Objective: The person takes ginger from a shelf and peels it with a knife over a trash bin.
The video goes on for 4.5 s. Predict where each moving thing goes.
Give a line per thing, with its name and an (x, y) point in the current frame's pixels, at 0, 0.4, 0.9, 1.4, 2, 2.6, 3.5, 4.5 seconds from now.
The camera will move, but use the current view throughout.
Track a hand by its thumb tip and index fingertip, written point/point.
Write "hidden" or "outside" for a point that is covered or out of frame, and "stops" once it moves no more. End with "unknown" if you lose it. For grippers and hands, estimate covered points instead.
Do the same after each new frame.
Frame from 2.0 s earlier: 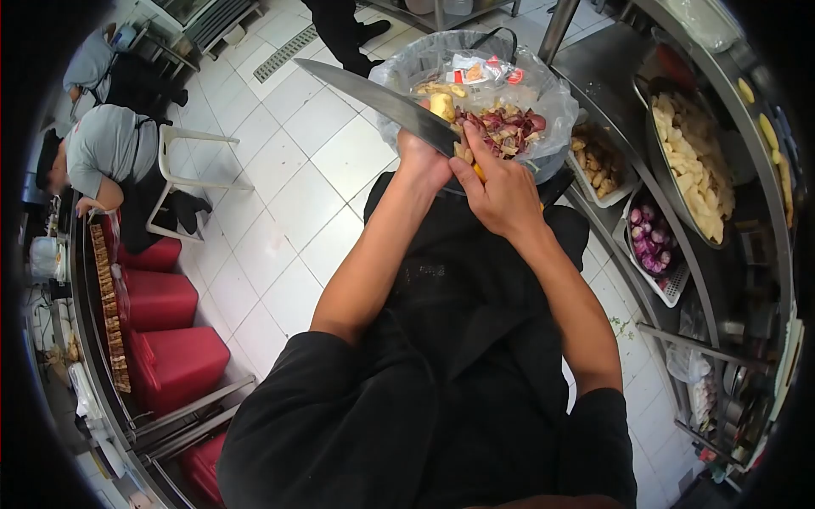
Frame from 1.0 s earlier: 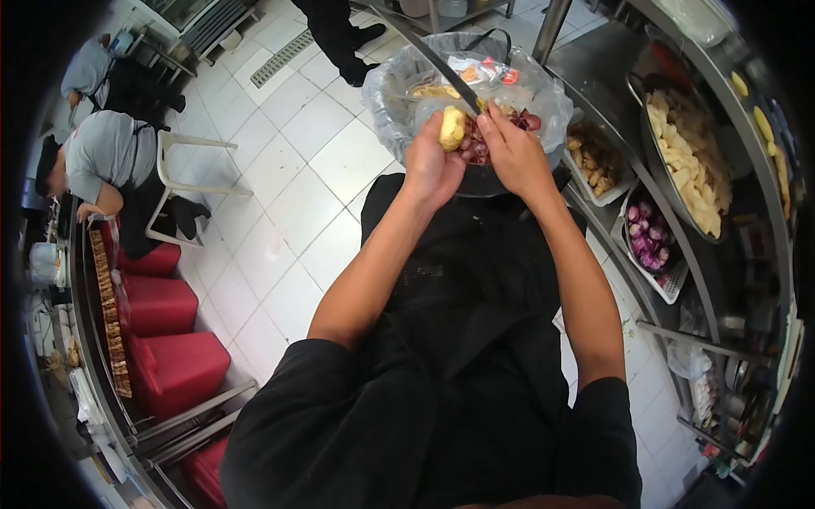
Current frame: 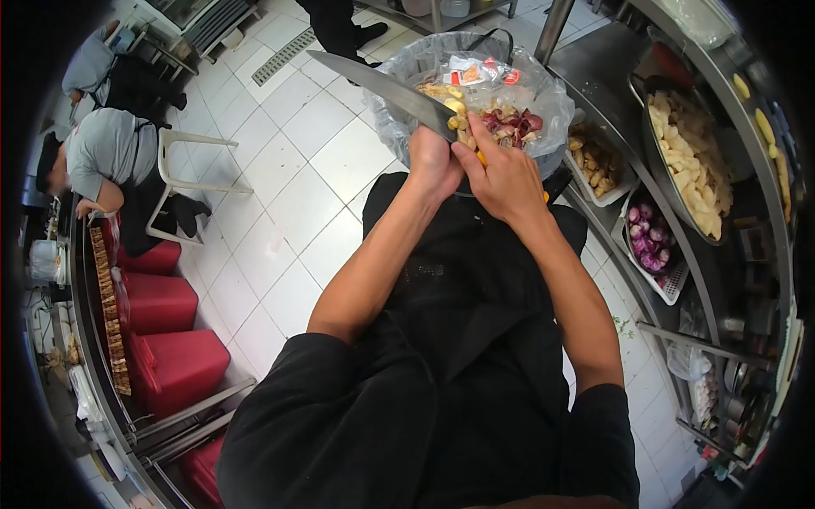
large knife with orange handle: (430, 113) (473, 88) (437, 110) (459, 93) (435, 113) (423, 120) (424, 113) (431, 109)
left hand: (446, 103)/(463, 102) (444, 110)/(462, 113) (436, 108)/(453, 101) (444, 110)/(455, 108) (424, 98)/(447, 97) (421, 99)/(448, 100) (429, 100)/(454, 99) (432, 101)/(448, 98)
right hand: (458, 149)/(474, 116) (489, 112)/(491, 105) (466, 143)/(478, 114) (476, 122)/(482, 112) (466, 150)/(474, 123) (456, 157)/(468, 120) (454, 148)/(468, 115) (458, 142)/(471, 111)

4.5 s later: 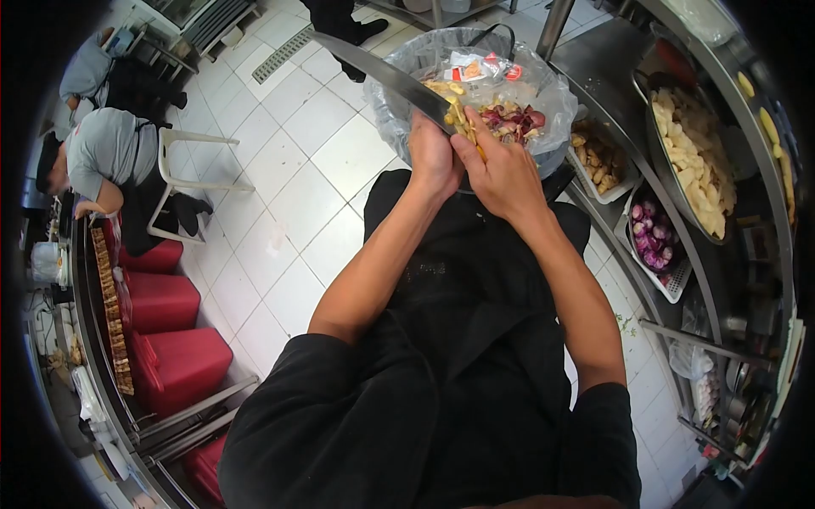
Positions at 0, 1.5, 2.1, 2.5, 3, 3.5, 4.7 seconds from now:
large knife with orange handle: (432, 106) (430, 103) (445, 101) (422, 128) (423, 125) (455, 89) (432, 101)
partly peeled yellow ginger piece: (452, 115) (440, 133) (435, 120) (436, 108) (440, 108) (449, 121) (449, 126)
left hand: (433, 98)/(449, 95) (430, 111)/(443, 101) (417, 103)/(441, 96) (410, 96)/(442, 96) (416, 98)/(446, 94) (436, 102)/(466, 95) (432, 97)/(464, 92)
right hand: (459, 140)/(472, 108) (458, 135)/(467, 112) (471, 138)/(477, 119) (457, 166)/(468, 128) (457, 164)/(472, 122) (475, 120)/(480, 100) (460, 139)/(475, 108)

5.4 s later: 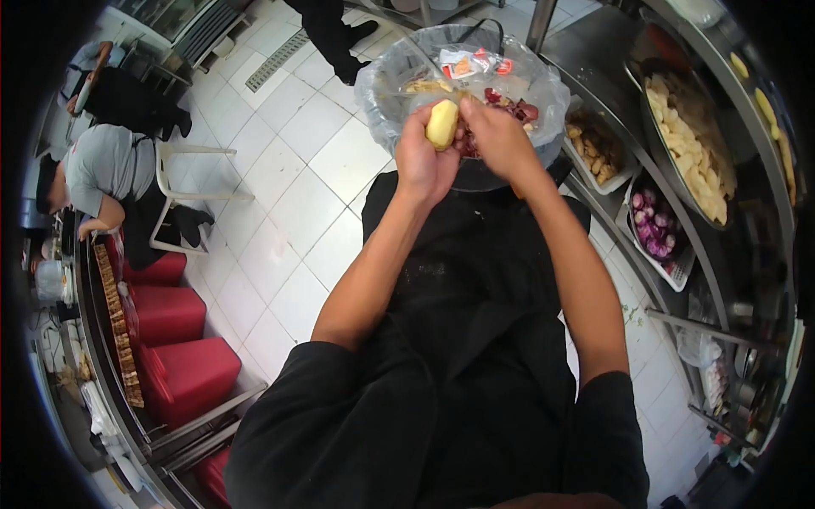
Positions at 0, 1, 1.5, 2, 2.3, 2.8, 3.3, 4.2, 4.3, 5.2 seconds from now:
large knife with orange handle: (451, 87) (411, 108) (421, 99) (427, 103) (425, 108) (471, 85) (414, 118) (435, 95) (454, 85) (424, 109)
partly peeled yellow ginger piece: (442, 123) (430, 103) (442, 119) (436, 123) (442, 108) (437, 118) (435, 110) (438, 126) (444, 126) (436, 132)
left hand: (423, 105)/(449, 99) (408, 94)/(435, 87) (417, 98)/(444, 89) (417, 95)/(445, 88) (416, 95)/(444, 86) (424, 99)/(443, 99) (413, 96)/(436, 93) (424, 105)/(445, 103) (429, 108)/(450, 109) (423, 100)/(447, 94)
right hand: (465, 104)/(465, 110) (443, 140)/(455, 114) (450, 128)/(464, 112) (458, 132)/(464, 118) (453, 139)/(465, 116) (483, 100)/(480, 122) (448, 150)/(458, 118) (454, 122)/(464, 110) (470, 103)/(474, 110) (455, 138)/(465, 109)

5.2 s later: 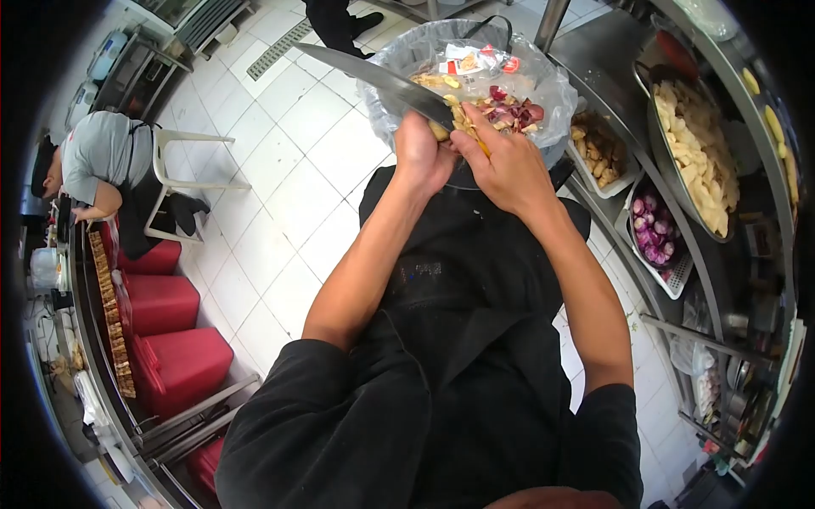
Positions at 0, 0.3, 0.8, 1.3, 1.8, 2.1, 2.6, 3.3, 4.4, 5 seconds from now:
large knife with orange handle: (428, 104) (469, 85) (429, 110) (473, 83) (471, 90) (484, 80) (434, 91) (435, 98) (436, 99) (441, 86)
partly peeled yellow ginger piece: (439, 129) (444, 123) (443, 129) (441, 122) (437, 105) (468, 113) (455, 123) (454, 123) (463, 122) (451, 120)
left hand: (426, 95)/(452, 90) (433, 104)/(454, 107) (412, 93)/(440, 91) (423, 101)/(438, 97) (410, 87)/(430, 82) (447, 101)/(461, 95) (475, 135)/(470, 114) (467, 127)/(455, 114) (481, 128)/(482, 111) (469, 127)/(461, 102)
right hand: (458, 136)/(470, 106) (486, 115)/(496, 100) (461, 144)/(470, 115) (489, 105)/(493, 108) (487, 99)/(469, 132) (495, 91)/(481, 132) (470, 128)/(475, 109) (477, 132)/(485, 116) (477, 142)/(496, 105) (481, 131)/(485, 112)

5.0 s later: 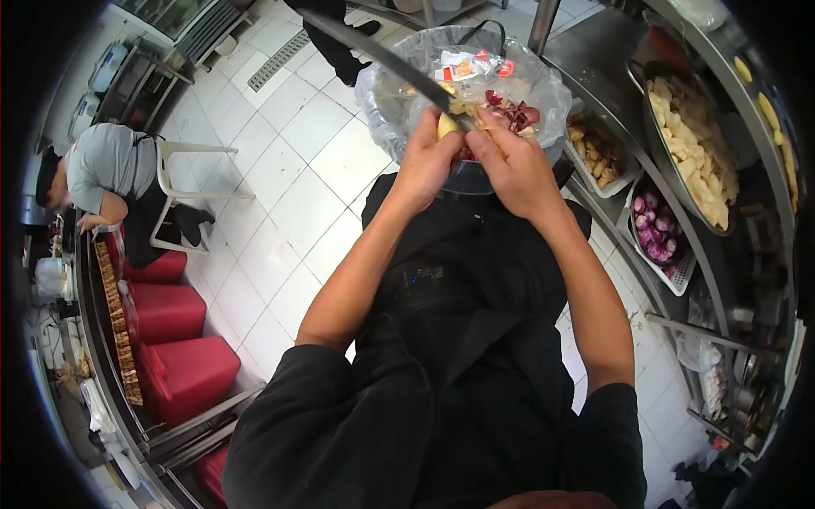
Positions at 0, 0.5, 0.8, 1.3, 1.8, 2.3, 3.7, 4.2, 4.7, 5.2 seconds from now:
large knife with orange handle: (434, 93) (425, 104) (471, 93) (430, 95) (477, 92) (433, 94) (468, 92) (421, 108) (476, 91) (421, 102)
left hand: (464, 132)/(456, 108) (453, 135)/(454, 103) (455, 137)/(455, 115) (452, 122)/(454, 101) (447, 124)/(456, 103) (444, 109)/(454, 93) (432, 111)/(457, 108) (429, 107)/(463, 97) (426, 117)/(457, 110) (433, 116)/(459, 101)
right hand: (475, 136)/(479, 117) (463, 147)/(477, 114) (487, 120)/(486, 133) (465, 139)/(480, 111) (489, 112)/(485, 123) (464, 138)/(482, 108) (481, 121)/(493, 111) (453, 147)/(476, 114) (488, 108)/(484, 130) (456, 143)/(475, 115)

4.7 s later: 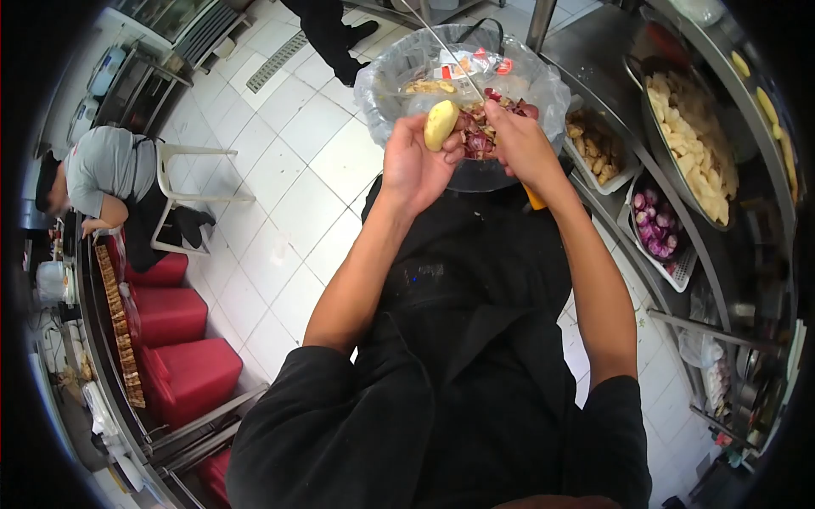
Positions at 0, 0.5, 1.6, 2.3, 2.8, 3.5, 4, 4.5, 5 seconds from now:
large knife with orange handle: (475, 89) (420, 100) (415, 99) (428, 95) (458, 94) (510, 109) (591, 137) (646, 153) (637, 153)
partly peeled yellow ginger piece: (441, 123) (439, 133) (437, 132) (439, 130) (440, 123) (462, 124) (476, 125) (487, 109) (568, 120)
left hand: (425, 115)/(456, 108) (432, 114)/(458, 98) (424, 104)/(455, 94) (436, 112)/(442, 95) (432, 120)/(440, 98) (497, 174)/(534, 110) (482, 139)/(489, 69) (494, 121)/(502, 54) (562, 140)/(579, 102)
right hand: (487, 106)/(483, 128) (456, 140)/(475, 113) (456, 141)/(475, 110) (466, 132)/(474, 115) (472, 123)/(487, 109) (543, 150)/(562, 76) (619, 182)/(638, 102) (668, 187)/(643, 182) (647, 188)/(629, 181)

